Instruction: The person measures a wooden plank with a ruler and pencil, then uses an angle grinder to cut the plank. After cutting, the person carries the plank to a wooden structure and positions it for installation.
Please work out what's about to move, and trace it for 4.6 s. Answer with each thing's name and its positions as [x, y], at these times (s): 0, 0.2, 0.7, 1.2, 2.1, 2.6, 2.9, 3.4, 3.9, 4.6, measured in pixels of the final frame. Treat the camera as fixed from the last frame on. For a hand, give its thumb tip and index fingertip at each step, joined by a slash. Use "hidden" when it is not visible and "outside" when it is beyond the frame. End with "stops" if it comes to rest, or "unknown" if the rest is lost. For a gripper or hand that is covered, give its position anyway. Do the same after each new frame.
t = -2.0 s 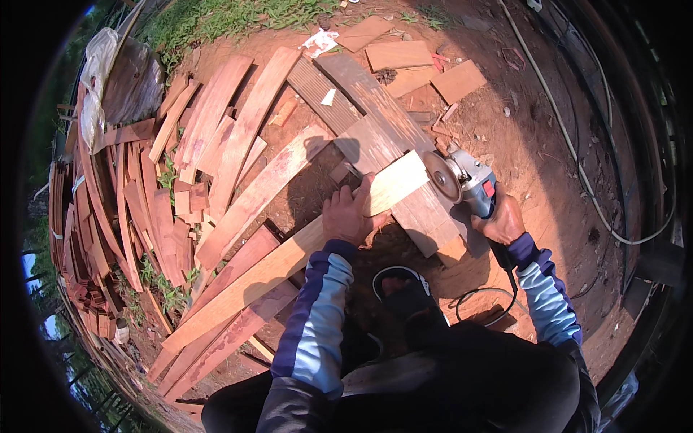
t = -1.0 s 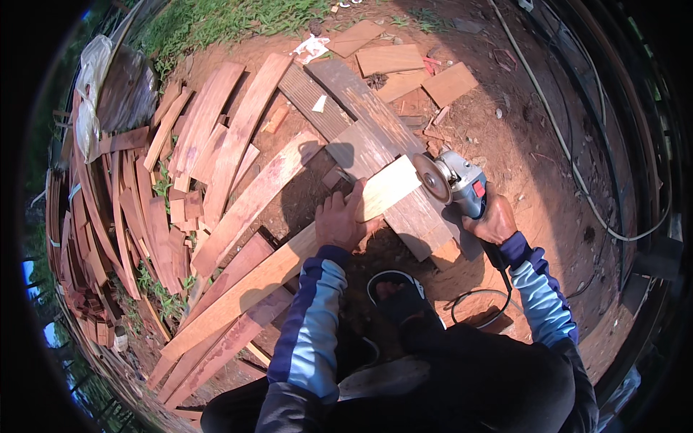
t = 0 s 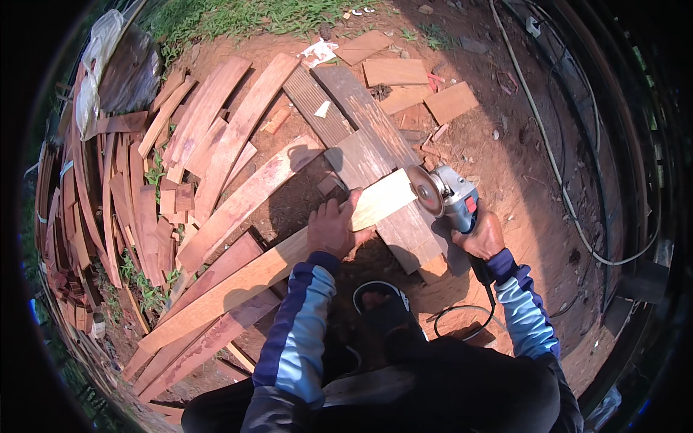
corded angle grinder: [458, 201] [459, 201] [458, 199] [456, 198] [455, 193] [455, 192] [454, 191] [453, 190] [459, 196] [463, 217]
right hand: [456, 233]/[470, 207] [456, 233]/[470, 208] [454, 230]/[470, 207] [454, 229]/[470, 207] [452, 223]/[469, 203] [452, 224]/[469, 202] [451, 221]/[469, 202] [451, 222]/[468, 198] [456, 229]/[474, 208] [463, 248]/[480, 229]

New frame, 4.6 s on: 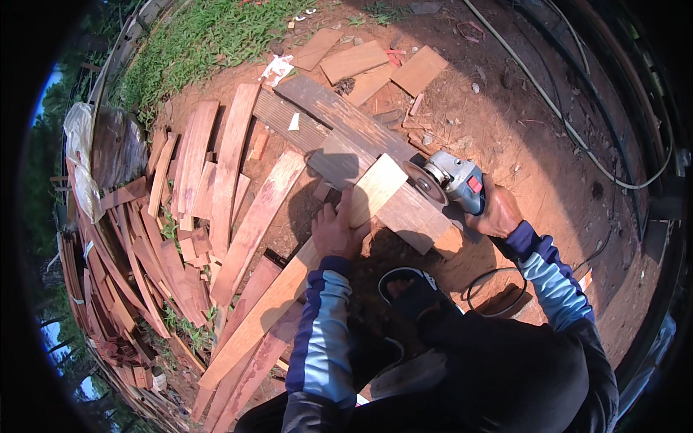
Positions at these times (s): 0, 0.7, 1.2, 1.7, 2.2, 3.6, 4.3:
corded angle grinder: [463, 183] [463, 183] [457, 178] [451, 172] [448, 167] [451, 159] [461, 184]
right hand: [471, 215]/[484, 190] [471, 215]/[484, 189] [466, 212]/[479, 183] [461, 206]/[474, 173] [458, 198]/[470, 170] [458, 193]/[472, 166] [472, 217]/[484, 187]

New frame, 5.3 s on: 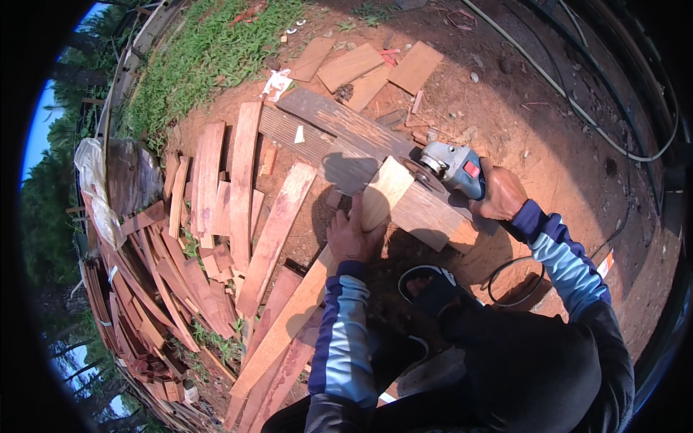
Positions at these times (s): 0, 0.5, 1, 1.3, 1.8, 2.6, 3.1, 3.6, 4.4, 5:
corded angle grinder: [461, 171] [459, 168] [455, 163] [452, 160] [454, 146] [513, 138] [524, 155] [523, 158] [512, 169] [517, 170]
left hand: [385, 221]/[358, 192] [386, 222]/[358, 192] [382, 223]/[358, 191] [385, 223]/[359, 191] [384, 225]/[357, 191] [374, 226]/[345, 194] [532, 232]/[514, 219] [527, 243]/[520, 217] [453, 204]/[436, 185] [415, 173]/[412, 171]
right hand: [477, 203]/[484, 170] [474, 202]/[484, 170] [466, 196]/[478, 164] [462, 194]/[477, 164] [464, 180]/[475, 150] [504, 160]/[513, 143] [514, 171]/[513, 166] [545, 157]/[509, 155] [504, 185]/[501, 183] [511, 187]/[506, 185]

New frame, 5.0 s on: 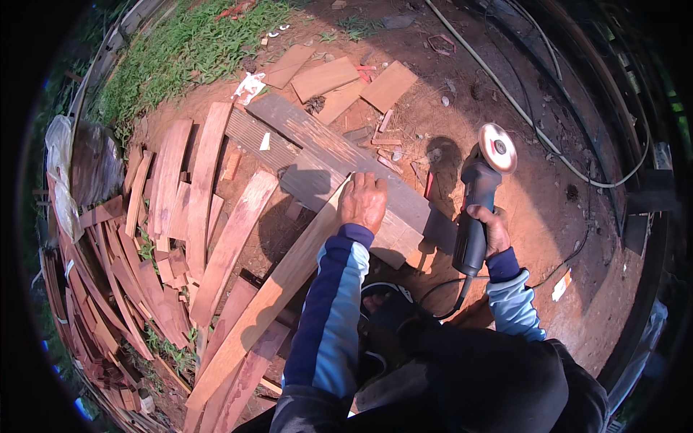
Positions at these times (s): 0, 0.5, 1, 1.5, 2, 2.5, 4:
corded angle grinder: [479, 193] [479, 193] [478, 191] [473, 188] [474, 188] [473, 188] [460, 183]
left hand: [377, 191]/[373, 189] [372, 199]/[373, 192] [371, 196]/[367, 184] [372, 199]/[372, 191] [372, 200]/[368, 186] [375, 199]/[364, 181] [349, 232]/[315, 203]
right hand: [472, 209]/[467, 206] [472, 203]/[468, 201] [469, 200]/[466, 197] [463, 195]/[460, 194] [464, 195]/[461, 194] [462, 195]/[460, 194] [452, 187]/[450, 191]

